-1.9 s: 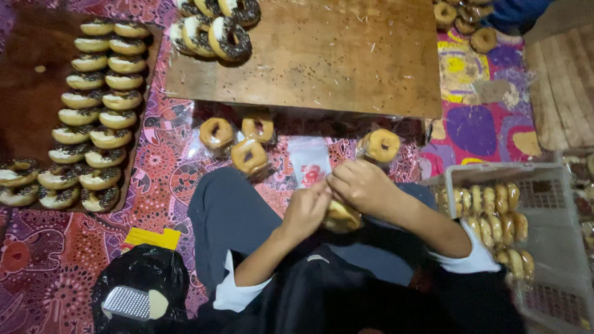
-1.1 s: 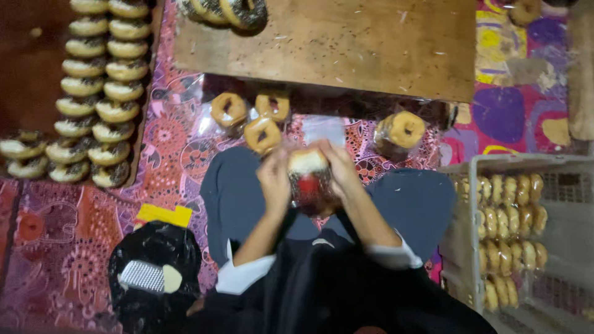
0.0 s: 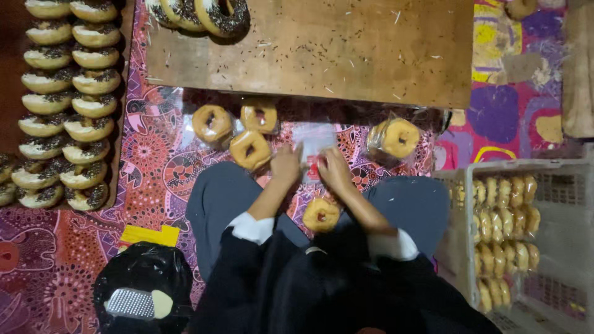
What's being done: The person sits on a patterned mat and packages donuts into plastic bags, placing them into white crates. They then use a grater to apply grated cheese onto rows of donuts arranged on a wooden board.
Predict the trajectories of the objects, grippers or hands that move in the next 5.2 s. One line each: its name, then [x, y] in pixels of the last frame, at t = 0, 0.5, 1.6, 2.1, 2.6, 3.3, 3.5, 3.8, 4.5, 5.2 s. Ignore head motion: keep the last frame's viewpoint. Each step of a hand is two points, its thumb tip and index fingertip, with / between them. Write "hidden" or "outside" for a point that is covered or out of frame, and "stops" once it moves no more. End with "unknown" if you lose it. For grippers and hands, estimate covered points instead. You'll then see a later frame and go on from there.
chocolate sprinkle and cream donut: [223, 15] [223, 15] [288, 82] [324, 153] [349, 185] [359, 265] [340, 237] [267, 179] [291, 195] [264, 162]
clear plastic bag with red logo: [314, 153] [289, 148] [223, 116] [314, 145] [351, 185] [364, 276] [346, 251] [268, 186] [291, 196] [264, 162]
left hand: [302, 159]/[299, 144] [301, 158]/[284, 136] [207, 128]/[229, 111] [306, 141]/[311, 134] [344, 184]/[325, 157] [370, 262]/[382, 259] [312, 219]/[336, 198] [240, 191]/[244, 185] [270, 220]/[259, 208] [317, 178]/[309, 151]
right hand: [317, 161]/[321, 155] [307, 158]/[297, 133] [280, 108]/[340, 53] [323, 179]/[383, 121] [364, 172]/[360, 165] [372, 252]/[359, 232] [343, 229]/[336, 211] [278, 157]/[271, 161] [298, 202]/[301, 185] [312, 170]/[317, 166]

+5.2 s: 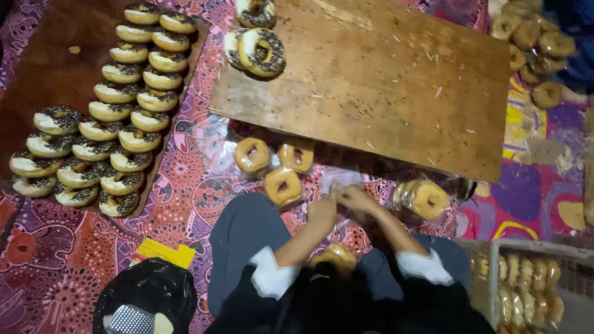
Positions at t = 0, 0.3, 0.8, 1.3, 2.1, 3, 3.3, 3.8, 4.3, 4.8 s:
chocolate sprinkle and cream donut: [262, 52] [262, 52] [296, 88] [324, 134] [358, 181] [374, 313] [367, 281] [263, 216] [275, 229] [294, 186]
clear plastic bag with red logo: [340, 188] [271, 184] [182, 194] [259, 146] [360, 184] [385, 333] [374, 302] [262, 224] [275, 233] [294, 187]
left hand: [334, 209]/[331, 181] [249, 176]/[266, 172] [169, 181]/[180, 169] [239, 150]/[258, 138] [348, 179]/[357, 171] [373, 294]/[389, 283] [361, 254]/[376, 246] [251, 233]/[244, 235] [261, 243]/[258, 237] [288, 191]/[279, 179]
right hand: [331, 200]/[335, 197] [301, 233]/[282, 208] [305, 112]/[327, 58] [315, 160]/[378, 101] [367, 220]/[435, 173] [421, 270]/[429, 229] [370, 280]/[365, 256] [286, 202]/[283, 202] [290, 225]/[294, 213] [298, 185]/[300, 179]

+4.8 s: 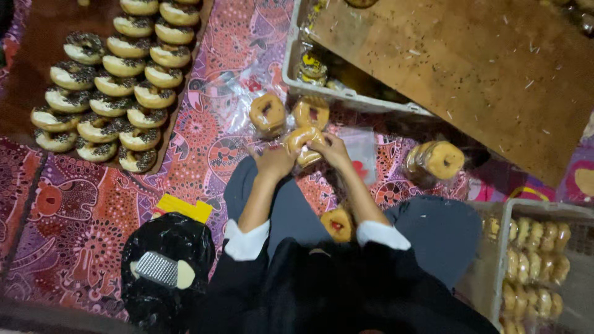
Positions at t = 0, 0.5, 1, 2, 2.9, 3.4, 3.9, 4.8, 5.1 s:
chocolate sprinkle and cream donut: [304, 144] [357, 188] [539, 319] hidden [461, 292] [431, 264] [416, 253] [405, 240] [404, 241]
clear plastic bag with red logo: [304, 144] [355, 188] [538, 319] hidden hidden hidden hidden hidden hidden
stack of bagged donuts: [304, 148] [353, 190] [539, 325] [532, 319] outside [517, 317] [520, 324] [545, 321] [538, 324]
left hand: [298, 148]/[289, 136] [347, 188]/[340, 167] [431, 278]/[440, 250] [383, 252]/[384, 234] [459, 293]/[464, 276] [427, 263]/[429, 246] [413, 250]/[412, 235] [401, 238]/[399, 221] [400, 238]/[398, 225]
right hand: [308, 143]/[310, 138] [358, 193]/[350, 183] [528, 331]/[529, 314] [572, 318]/[589, 316] [510, 313]/[530, 304] [508, 312]/[549, 307] [511, 322]/[546, 318] [488, 304]/[520, 306] [490, 319]/[526, 312]

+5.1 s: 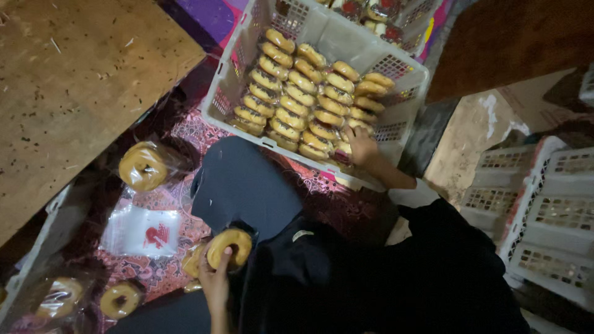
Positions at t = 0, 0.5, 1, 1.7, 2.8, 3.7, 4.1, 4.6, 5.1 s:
chocolate sprinkle and cream donut: [229, 249] [226, 251] [222, 251] [208, 264] [250, 131] [243, 127] stops
stack of bagged donuts: [358, 121] [356, 121] [350, 134] [353, 130] stops
tall stack of bagged donuts: [148, 165] [148, 165] [148, 165] [148, 165] [148, 165] [148, 165] [148, 165] [155, 166] [146, 190]
white plastic crate of bagged donuts: [316, 90] [316, 90] [316, 90] [316, 90] [316, 90] [320, 118] [312, 113] stops
left hand: [227, 249]/[219, 240] [222, 250]/[212, 241] [219, 253]/[210, 244] [203, 266]/[194, 256] [198, 252]/[210, 236] [184, 299]/[189, 286] [167, 252]/[178, 246] [143, 162]/[134, 173] [146, 193]/[158, 182]
right hand: [349, 155]/[347, 125] [355, 137]/[356, 124] [352, 95]/[362, 82] [313, 142]/[320, 129] [246, 124]/[243, 109] [248, 136]/[258, 125] [179, 157]/[186, 139] [165, 156]/[175, 149] [154, 150]/[152, 158]

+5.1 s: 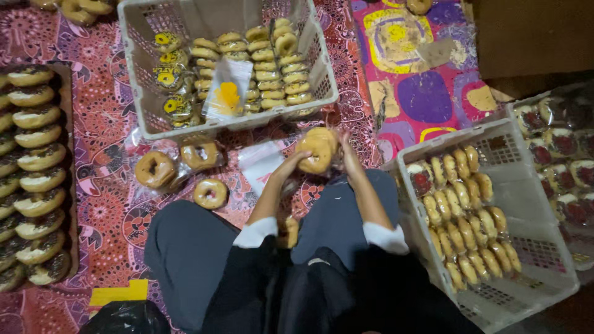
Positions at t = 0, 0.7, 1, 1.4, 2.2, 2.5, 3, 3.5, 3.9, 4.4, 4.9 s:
tall stack of bagged donuts: [317, 151] [309, 274] [326, 294] [343, 295] [289, 247] [272, 251] [273, 248] [405, 234] [482, 192] [506, 191] [506, 191]
left hand: [311, 151]/[316, 150] [286, 238]/[302, 225] [282, 266]/[299, 252] [327, 287]/[321, 244] [279, 250]/[276, 228] [263, 257]/[261, 239] [259, 251]/[264, 241] [388, 226]/[382, 205] [280, 225]/[280, 230] [283, 242]/[280, 205] [290, 239]/[282, 216]
right hand: [349, 134]/[334, 134] [365, 297]/[321, 215] [351, 301]/[333, 243] [375, 311]/[353, 266] [451, 169]/[461, 160] [467, 162]/[487, 159] [453, 200]/[461, 192] [414, 238]/[411, 216] [482, 183]/[488, 179] [361, 190]/[370, 172] [329, 222]/[330, 215]

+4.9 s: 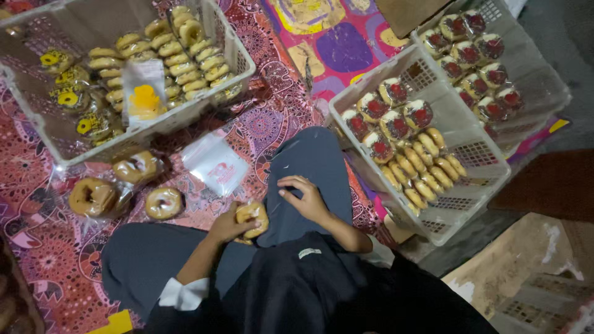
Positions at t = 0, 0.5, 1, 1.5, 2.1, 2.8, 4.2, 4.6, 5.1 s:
bagged donut: [251, 219] [265, 209] [421, 167] [396, 169] [393, 175] stops
bagged donut: [242, 239] [286, 222] [404, 167] [418, 165] [427, 144] [423, 147] stops
bagged donut: hidden hidden [241, 230] [243, 229] [247, 228] [361, 168] [399, 166] stops
short stack of bagged donuts: [136, 167] [136, 167] [136, 167] [136, 167] [136, 167] [136, 167] [136, 167] [138, 170] [183, 201]
left hand: [257, 226]/[243, 208] [264, 210]/[276, 208] [276, 218]/[287, 216] [224, 238]/[230, 234] [250, 241]/[238, 218] [303, 211]/[316, 218] [89, 177]/[98, 182] [126, 153]/[121, 161] [166, 190]/[194, 186]
right hand: [282, 193]/[281, 186] [297, 221]/[283, 169] [427, 163]/[418, 158] [407, 167]/[406, 152] [411, 153]/[438, 132] [364, 180]/[367, 159] [161, 150]/[160, 147] [131, 162]/[136, 161] [207, 202]/[195, 155]

